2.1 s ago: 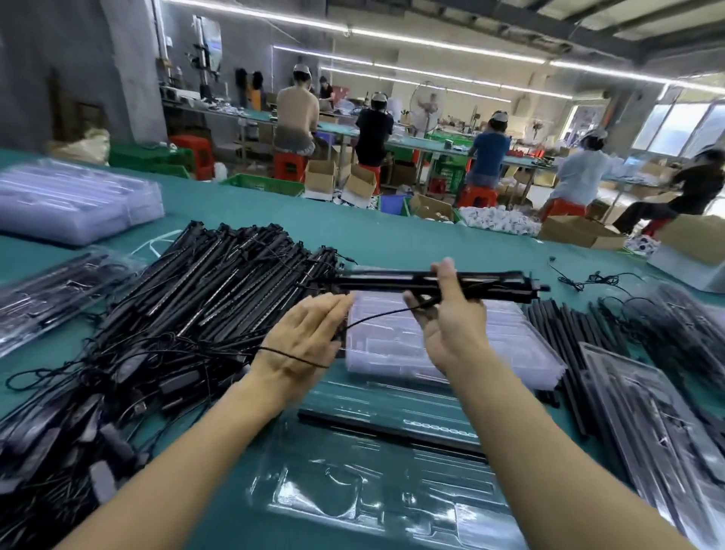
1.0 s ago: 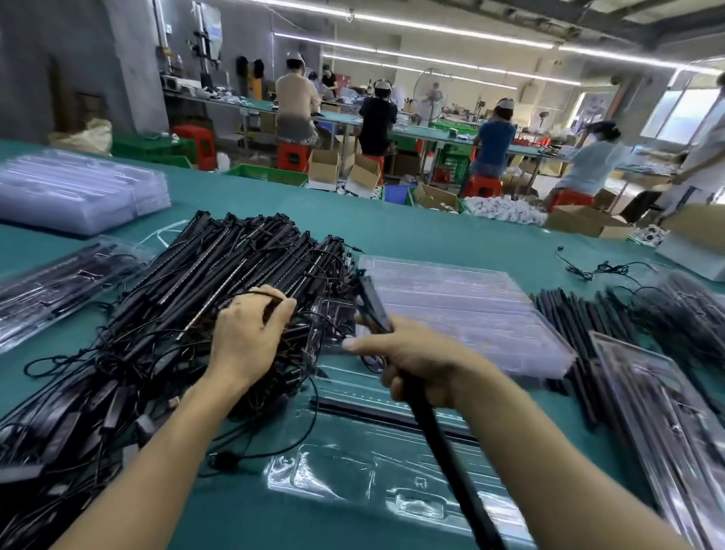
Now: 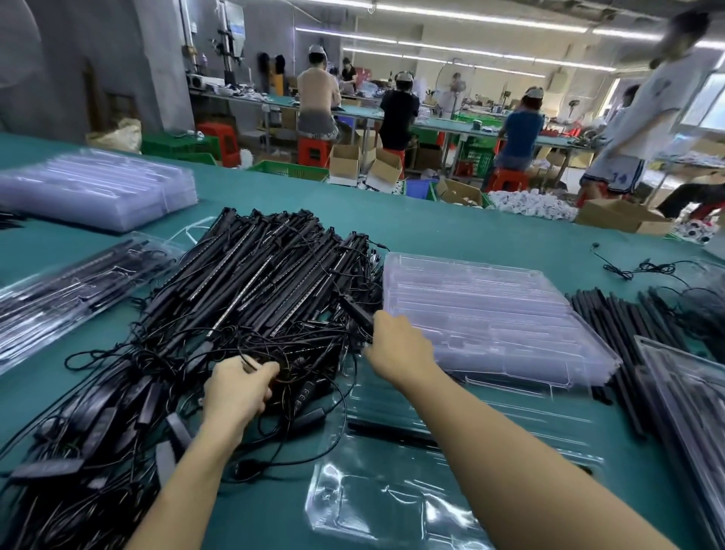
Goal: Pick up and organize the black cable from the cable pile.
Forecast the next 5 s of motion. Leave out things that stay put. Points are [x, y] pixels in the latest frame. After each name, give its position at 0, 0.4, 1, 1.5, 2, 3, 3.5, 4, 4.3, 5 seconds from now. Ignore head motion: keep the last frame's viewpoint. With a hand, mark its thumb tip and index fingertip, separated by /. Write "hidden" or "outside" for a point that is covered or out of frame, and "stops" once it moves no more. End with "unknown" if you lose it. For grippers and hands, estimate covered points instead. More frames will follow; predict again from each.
black LED light bars with USB cable and controller: [365, 321] [377, 288] [452, 288] [526, 288] [463, 357] [456, 344] [496, 344] [326, 367] [259, 403] [277, 399]
left hand: [274, 358]/[265, 375] [284, 368]/[280, 327] [262, 357]/[239, 388] [333, 355]/[321, 341] [380, 312]/[364, 297] [221, 367]/[241, 353] [314, 392]/[299, 408] [257, 334]/[291, 355] [291, 366]/[299, 353] [305, 352]/[288, 345]
right hand: [375, 343]/[380, 335] [317, 231]/[335, 245] unknown

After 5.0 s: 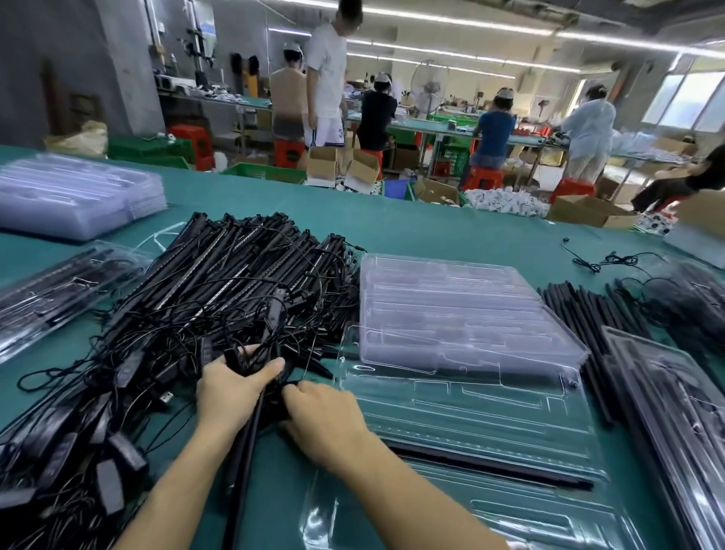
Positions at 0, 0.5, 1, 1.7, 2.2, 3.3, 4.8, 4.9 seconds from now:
black LED light bars with USB cable and controller: [252, 408] [258, 412] [261, 415] [257, 421] [260, 420] [258, 422] [465, 404] [466, 402]
short black pointed stake: [290, 395] [328, 398] [530, 501] [529, 516] [522, 522] [531, 524] outside outside
left hand: [279, 358]/[262, 353] [276, 366]/[253, 360] [285, 374]/[262, 364] [285, 375]/[259, 364] [286, 377]/[253, 373] [286, 374]/[256, 369] [369, 415]/[349, 398] [357, 435]/[334, 398]
right hand: [283, 416]/[292, 395] [345, 420]/[344, 420] [504, 494]/[505, 496] [535, 519]/[523, 503] [533, 528]/[517, 506] [581, 516]/[543, 506] [534, 399]/[542, 377] [538, 393]/[546, 377]

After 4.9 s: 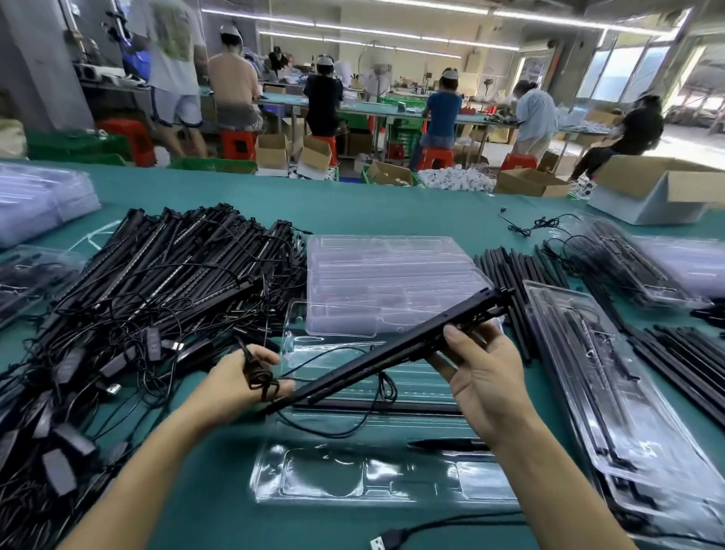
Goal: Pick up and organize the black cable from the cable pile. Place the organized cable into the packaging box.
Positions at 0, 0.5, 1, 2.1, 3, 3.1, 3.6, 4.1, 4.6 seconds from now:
black LED light bars with USB cable and controller: [391, 352] [365, 354] [331, 330] [247, 363] [227, 400] [242, 378] [383, 339] [397, 375] [387, 399]
open clear plastic clamshell package: [397, 414] [397, 414] [397, 414] [397, 414] [397, 414] [397, 414] [397, 414] [420, 422] [408, 416]
long black rod: [402, 407] [402, 407] [402, 407] [402, 407] [402, 407] [402, 407] [402, 407] [420, 416] [403, 408]
left hand: [299, 394]/[279, 367] [316, 329]/[368, 326] [369, 273]/[368, 296] [274, 274]/[275, 293] [241, 308]/[245, 328] [223, 287]/[233, 307] [309, 293]/[341, 308] [387, 445]/[372, 409] [347, 467]/[311, 394]
right hand: [444, 333]/[452, 320] [407, 294]/[402, 281] [383, 242]/[378, 238] [382, 282]/[378, 318] [284, 393]/[275, 390] [320, 326]/[312, 321] [422, 306]/[406, 293] [440, 391]/[421, 360] [446, 421]/[434, 389]

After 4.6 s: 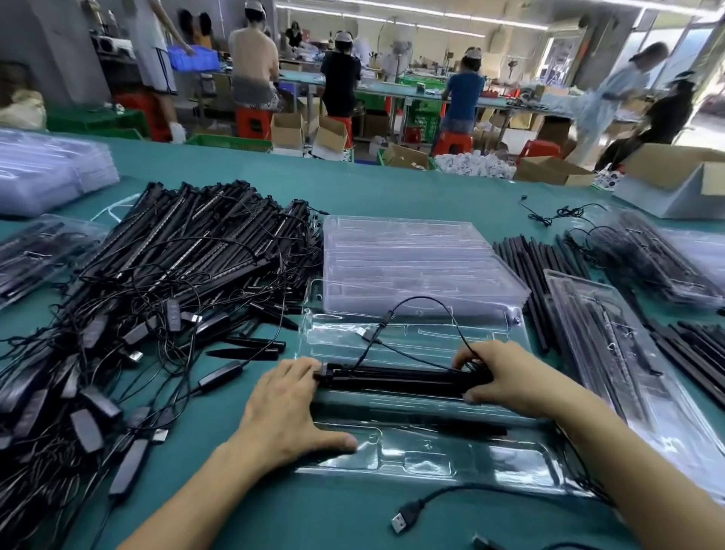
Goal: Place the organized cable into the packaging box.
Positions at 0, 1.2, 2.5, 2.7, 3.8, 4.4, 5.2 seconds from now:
black LED light bars with USB cable and controller: [402, 380] [392, 398] [406, 404] [409, 404] [403, 408] [410, 410] [356, 383]
open clear plastic clamshell package: [425, 397] [415, 393] [415, 393] [415, 393] [415, 393] [415, 393] [363, 366]
long black rod: [419, 389] [413, 385] [413, 385] [413, 385] [413, 385] [413, 385] [364, 363]
short black pointed stake: [473, 429] [459, 424] [459, 424] [459, 424] [459, 424] [459, 424] [403, 396]
left hand: [361, 443]/[326, 372] [337, 408]/[334, 400] [357, 403]/[337, 397] [353, 403]/[343, 400] [353, 410]/[341, 415] [343, 416]/[331, 417] [288, 385]/[282, 387]
right hand: [461, 404]/[450, 373] [473, 386]/[460, 383] [472, 392]/[474, 386] [469, 391]/[473, 385] [472, 436]/[470, 434] [501, 358]/[518, 341] [518, 394]/[542, 382]

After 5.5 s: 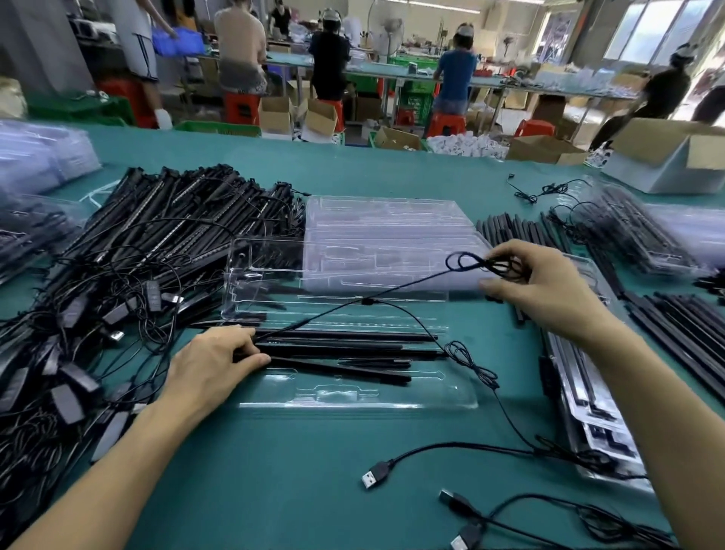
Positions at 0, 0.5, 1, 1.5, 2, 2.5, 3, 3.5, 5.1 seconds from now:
black LED light bars with USB cable and controller: [331, 355] [330, 355] [332, 355] [314, 350] [336, 351] [342, 356] [334, 352] [329, 355] hidden
left hand: [266, 361]/[253, 366] [267, 360]/[253, 363] [275, 359]/[262, 342] [367, 340]/[370, 323] [306, 339]/[323, 331] [299, 320]/[296, 298] [264, 331]/[253, 337] [267, 355]/[247, 347] unknown
right hand: [475, 285]/[479, 268] [533, 334]/[519, 332] [432, 263]/[409, 259] [345, 342]/[359, 333] [434, 343]/[421, 339] [517, 277]/[517, 301] [419, 394]/[408, 371] [392, 444]/[379, 397] unknown

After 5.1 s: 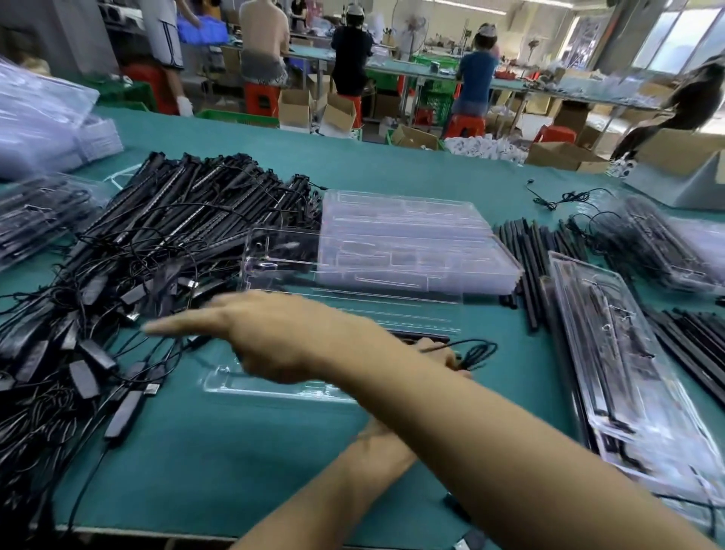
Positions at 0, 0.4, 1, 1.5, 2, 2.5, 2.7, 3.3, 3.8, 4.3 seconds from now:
black LED light bars with USB cable and controller: hidden [331, 342] [339, 347] [345, 349] [345, 349] [346, 351] [346, 351] [348, 351] stops

